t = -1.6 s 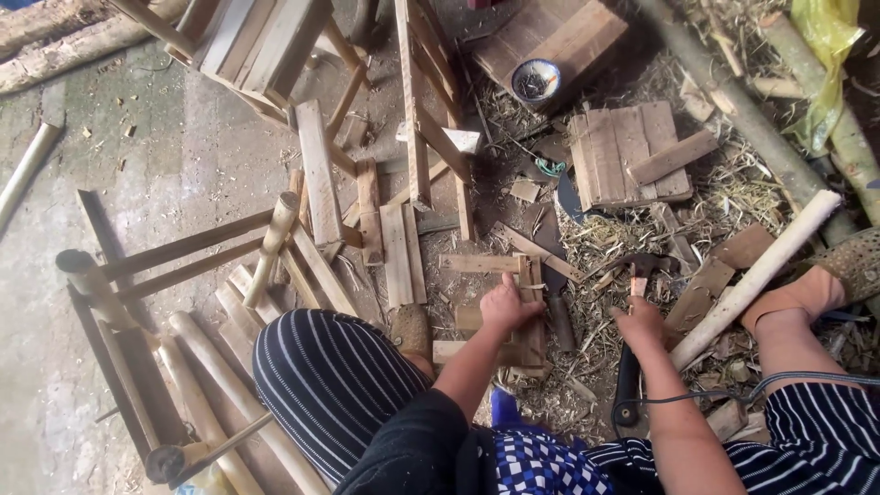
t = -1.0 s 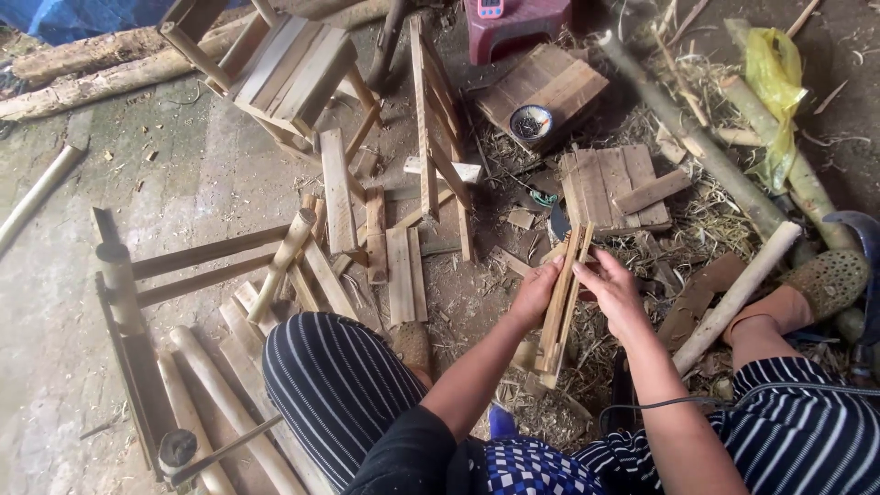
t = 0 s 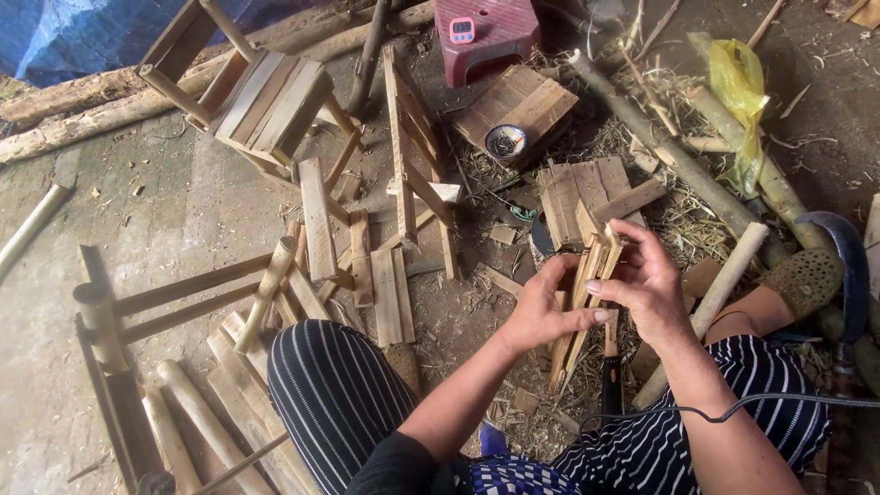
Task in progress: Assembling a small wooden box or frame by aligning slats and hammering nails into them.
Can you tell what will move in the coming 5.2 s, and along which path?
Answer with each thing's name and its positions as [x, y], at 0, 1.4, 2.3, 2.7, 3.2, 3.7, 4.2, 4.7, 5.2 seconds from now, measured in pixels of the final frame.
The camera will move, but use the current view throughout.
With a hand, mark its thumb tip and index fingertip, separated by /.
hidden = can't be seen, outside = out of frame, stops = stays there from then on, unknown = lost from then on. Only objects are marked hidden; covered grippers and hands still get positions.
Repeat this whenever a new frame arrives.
small wooden slat frame: [584, 302] [568, 279] [529, 257] [482, 257] [476, 252] [480, 251] [499, 249] stops
claw hammer with black grip: [610, 355] [610, 355] [610, 355] [610, 355] [610, 354] [603, 350] [598, 324] [547, 317] [548, 320]
left hand: [604, 320]/[589, 267] [585, 304]/[575, 268] [533, 245]/[534, 248] [490, 246]/[492, 252] [486, 249]/[485, 248] [495, 244]/[491, 247] [510, 240]/[508, 253] stops
right hand: [587, 286]/[611, 223] [579, 269]/[597, 223] [526, 320]/[529, 269] [578, 297]/[596, 275] [607, 363]/[630, 353] [595, 363]/[610, 357] [586, 333]/[593, 332] [539, 331]/[546, 325] [542, 335]/[549, 330]

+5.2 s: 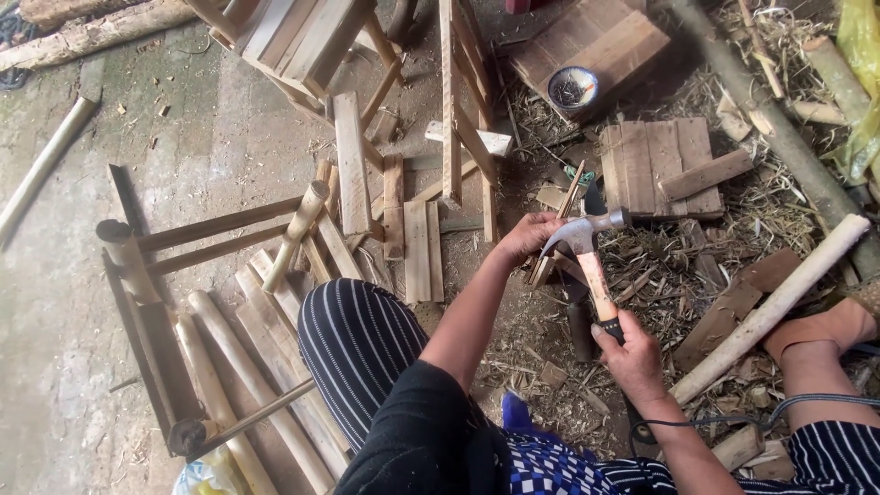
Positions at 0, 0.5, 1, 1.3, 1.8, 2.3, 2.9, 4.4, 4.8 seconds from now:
small wooden slat frame: [558, 223] [546, 238] [551, 241] [537, 247] [548, 243] [563, 237] stops
claw hammer with black grip: [610, 325] [608, 328] [626, 328] [605, 335] [607, 333] [616, 334] [641, 331] [607, 333] [611, 331]
left hand: [567, 223]/[565, 231] [562, 196]/[579, 219] [562, 197]/[581, 219] [534, 215]/[554, 232] [562, 212]/[567, 233] [582, 204]/[587, 228] [595, 201]/[596, 231] [580, 211]/[588, 228] [569, 216]/[582, 230]
right hand: [593, 327]/[600, 322] [593, 341]/[602, 330] [613, 344]/[628, 334] [590, 347]/[603, 336] [595, 345]/[603, 333] [608, 342]/[616, 329] [632, 342]/[642, 328] [594, 337]/[605, 322] [602, 345]/[613, 318]

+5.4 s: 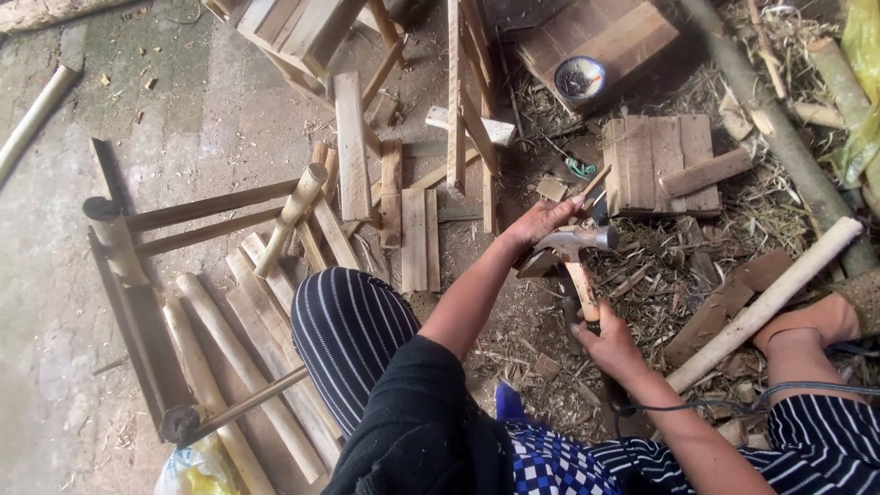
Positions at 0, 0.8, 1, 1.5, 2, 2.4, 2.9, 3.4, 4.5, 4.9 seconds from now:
claw hammer with black grip: [594, 323] [611, 323] [614, 323] [609, 317] [598, 327] [610, 326] [614, 325] [607, 325] [608, 327] [600, 323]
right hand: [576, 331]/[582, 317] [597, 337]/[600, 322] [602, 336]/[604, 322] [593, 329]/[597, 315] [578, 332]/[586, 325] [588, 339]/[593, 328] [599, 339]/[602, 325] [583, 331]/[592, 324] [590, 340]/[599, 326] [575, 326]/[585, 321]

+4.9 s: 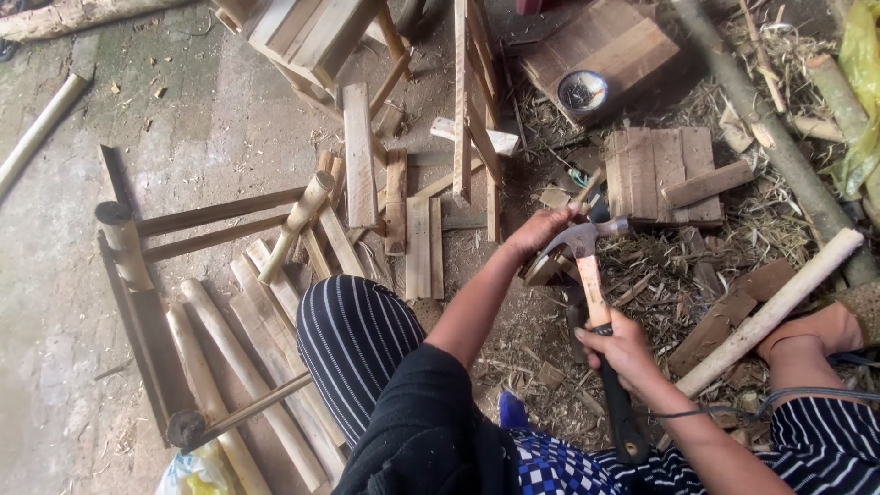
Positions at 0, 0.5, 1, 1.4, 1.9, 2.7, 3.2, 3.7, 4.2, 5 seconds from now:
small wooden slat frame: [562, 230] [546, 230] [551, 229] [546, 248] [559, 262] [561, 245] [563, 247] [548, 244] [547, 241] [570, 255]
claw hammer with black grip: [602, 327] [588, 323] [594, 320] [593, 317] [628, 300] [639, 329] [628, 333] [611, 326] [609, 323] [674, 320]
left hand: [575, 203]/[580, 219] [558, 203]/[558, 221] [559, 209]/[564, 222] [552, 208]/[554, 224] [585, 221]/[584, 237] [583, 218]/[582, 232] [586, 221]/[587, 233] [509, 245]/[522, 236] [514, 296]/[528, 260] [550, 283]/[571, 257]
right hand: [577, 330]/[587, 325] [564, 320]/[572, 322] [574, 315]/[582, 319] [576, 312]/[580, 318] [607, 286]/[611, 296] [620, 323]/[625, 329] [611, 328]/[618, 332] [594, 317]/[606, 329] [590, 314]/[600, 326] [664, 319]/[654, 315]

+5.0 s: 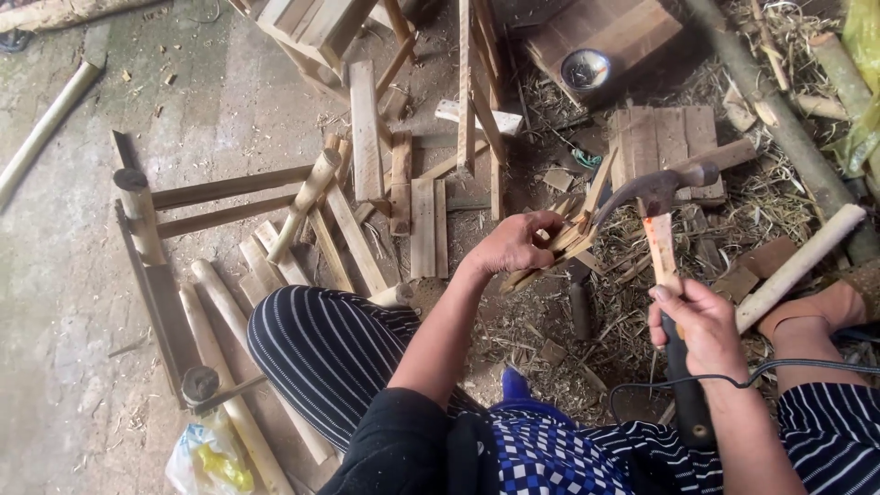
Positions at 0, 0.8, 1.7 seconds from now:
small wooden slat frame: [567, 234] [565, 229] [540, 313]
claw hammer with black grip: [671, 297] [728, 299] [621, 329]
left hand: [547, 261]/[568, 236] [514, 231]/[520, 214] [520, 247]/[543, 269]
right hand: [660, 296]/[651, 292] [713, 297]/[710, 291] [608, 330]/[604, 329]

